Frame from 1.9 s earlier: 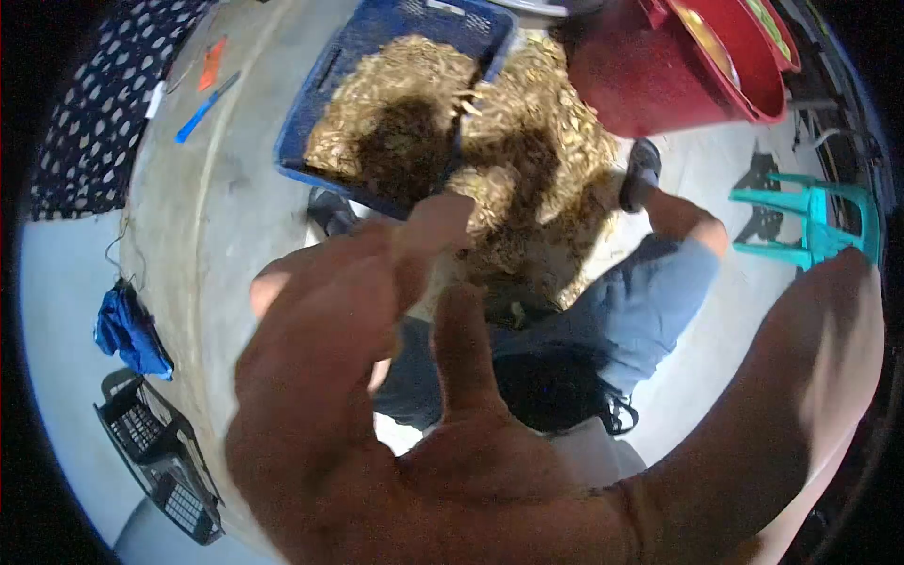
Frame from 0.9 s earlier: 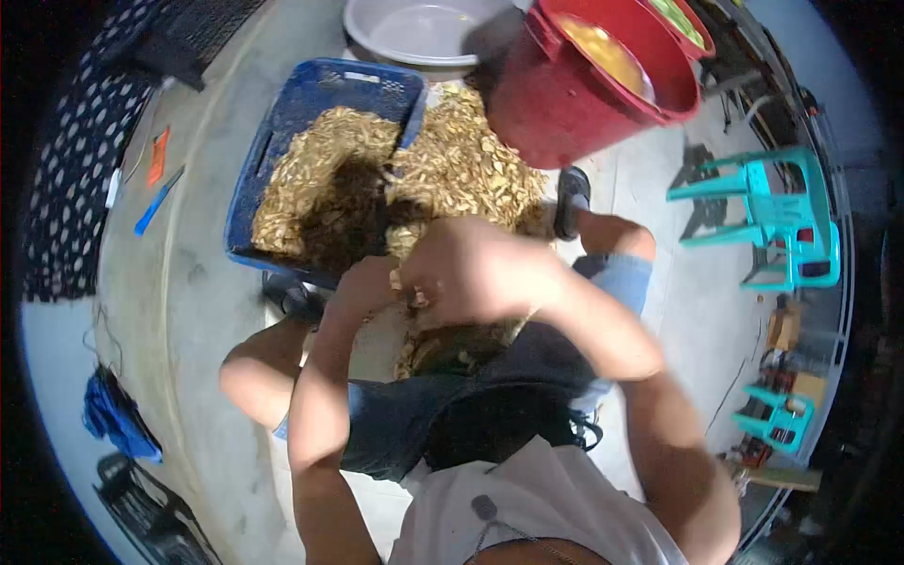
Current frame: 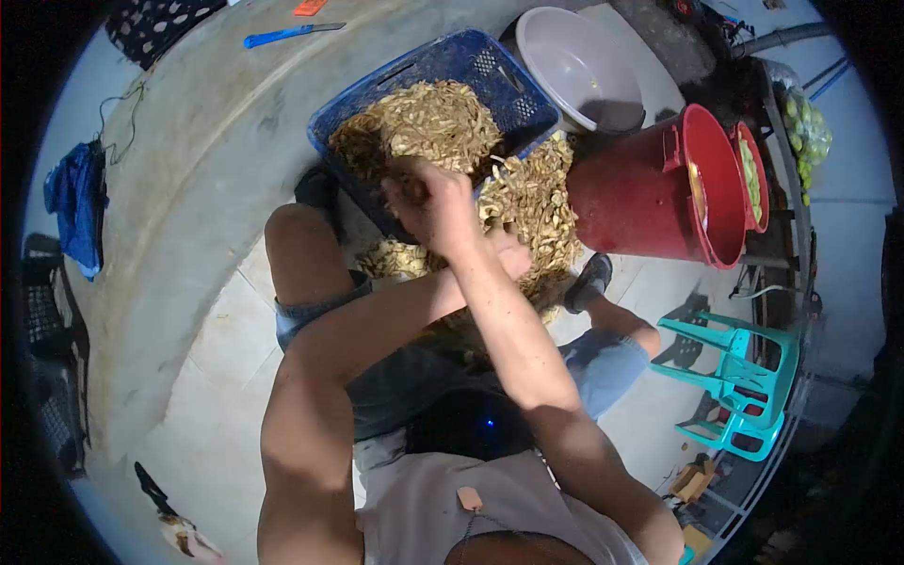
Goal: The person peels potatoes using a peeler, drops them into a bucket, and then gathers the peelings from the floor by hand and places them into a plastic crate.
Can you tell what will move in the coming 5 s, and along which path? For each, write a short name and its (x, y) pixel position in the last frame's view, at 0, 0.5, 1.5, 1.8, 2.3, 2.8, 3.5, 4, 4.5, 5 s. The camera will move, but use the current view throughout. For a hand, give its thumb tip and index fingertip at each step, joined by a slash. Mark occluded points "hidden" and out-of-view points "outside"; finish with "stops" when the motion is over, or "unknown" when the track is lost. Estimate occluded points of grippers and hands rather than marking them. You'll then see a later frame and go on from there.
pile of potato peelings: (534, 212) (534, 212) (534, 212) (510, 220) (499, 230) (473, 257) (510, 248) (512, 112) (526, 239) (526, 239)
left hand: (507, 268)/(504, 265) (499, 288)/(496, 284) (408, 276)/(415, 284) (428, 269)/(437, 274) (438, 248)/(449, 252) (429, 266)/(442, 273) (482, 250)/(497, 257) (477, 96)/(503, 101) (487, 201)/(487, 203) (421, 293)/(417, 300)
right hand: (395, 185)/(397, 165) (408, 200)/(410, 182) (527, 150)/(539, 144) (511, 174)/(511, 166) (507, 193)/(510, 200) (489, 226)/(490, 229) (539, 232)/(530, 241) (551, 67)/(541, 79) (551, 227)/(551, 212) (550, 251)/(564, 258)

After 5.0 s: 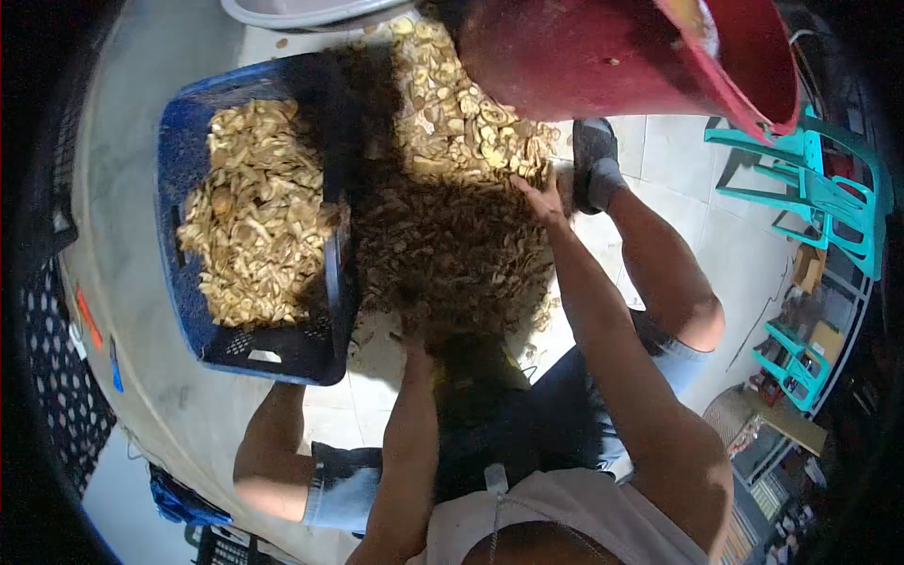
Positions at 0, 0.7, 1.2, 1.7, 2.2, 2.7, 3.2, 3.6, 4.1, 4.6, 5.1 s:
pile of potato peelings: (455, 240) (433, 253) (448, 245) (190, 238) (440, 187) (440, 187) (448, 225) (450, 222) (450, 222) (429, 233) (421, 264)
left hand: (414, 322)/(418, 322) (424, 292)/(438, 283) (409, 270)/(405, 271) (162, 337)/(177, 298) (404, 280)/(407, 274) (392, 292)/(399, 291) (388, 282)/(397, 278) (383, 284)/(394, 281) (380, 276)/(393, 274) (374, 268)/(390, 261) (390, 276)/(411, 265)
right hand: (506, 187)/(534, 168) (455, 262)/(462, 232) (460, 246)/(456, 235) (168, 351)/(142, 300) (469, 139)/(469, 129) (415, 44)/(427, 24) (399, 159)/(401, 130) (309, 61)/(305, 49) (337, 92)/(322, 83) (375, 171)/(386, 146) (381, 234)/(382, 216)

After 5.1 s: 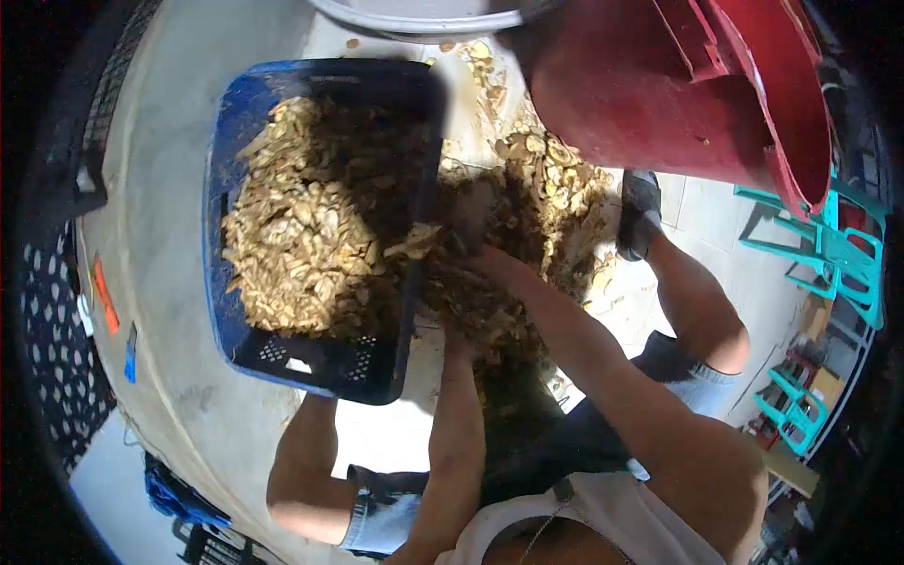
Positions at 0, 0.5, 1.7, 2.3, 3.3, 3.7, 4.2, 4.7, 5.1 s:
pile of potato peelings: (466, 290) (478, 266) (499, 257) (489, 266) (530, 266) (530, 266) (490, 249) (477, 216) (486, 228)
left hand: (439, 299)/(460, 290) (435, 299)/(459, 273) (480, 325)/(490, 321) (479, 311)/(495, 306) (342, 371)/(332, 335) (425, 306)/(430, 310) (442, 255)/(443, 258) (465, 240)/(464, 240) (503, 267)/(468, 243)
right hand: (451, 259)/(450, 240) (478, 276)/(471, 239) (518, 186)/(538, 147) (482, 316)/(501, 279) (510, 273)/(508, 232) (594, 337)/(578, 322) (522, 235)/(553, 243) (487, 229)/(500, 214) (539, 248)/(523, 237)

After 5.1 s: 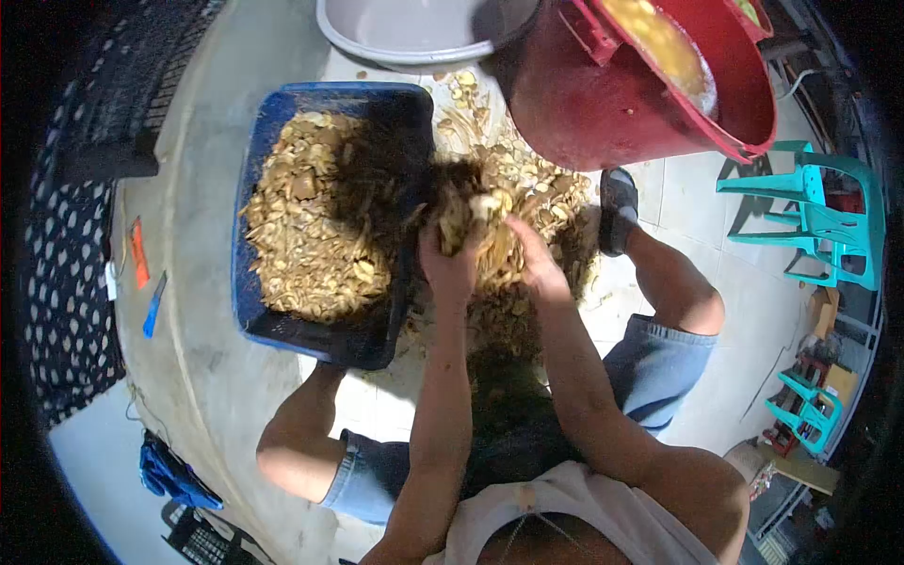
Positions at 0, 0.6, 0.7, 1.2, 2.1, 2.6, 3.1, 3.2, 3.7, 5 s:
pile of potato peelings: (473, 223) (502, 218) (502, 218) (502, 218) (474, 234) (480, 186) (294, 259) (291, 252) (302, 227) (299, 249)
left hand: (473, 227)/(446, 213) (360, 246)/(340, 230) (455, 277)/(450, 265) (448, 286)/(448, 289) (466, 270)/(451, 268) (460, 229)/(400, 200) (300, 282)/(280, 269) (282, 266)/(258, 257) (336, 230)/(311, 210) (330, 278)/(322, 261)
right hand: (506, 218)/(498, 217) (470, 212)/(475, 195) (543, 238)/(560, 240) (537, 182)/(571, 195) (465, 257)/(472, 237) (498, 195)/(483, 180) (344, 312)/(343, 282) (349, 319)/(353, 293) (353, 316)/(356, 302) (354, 318)/(353, 312)

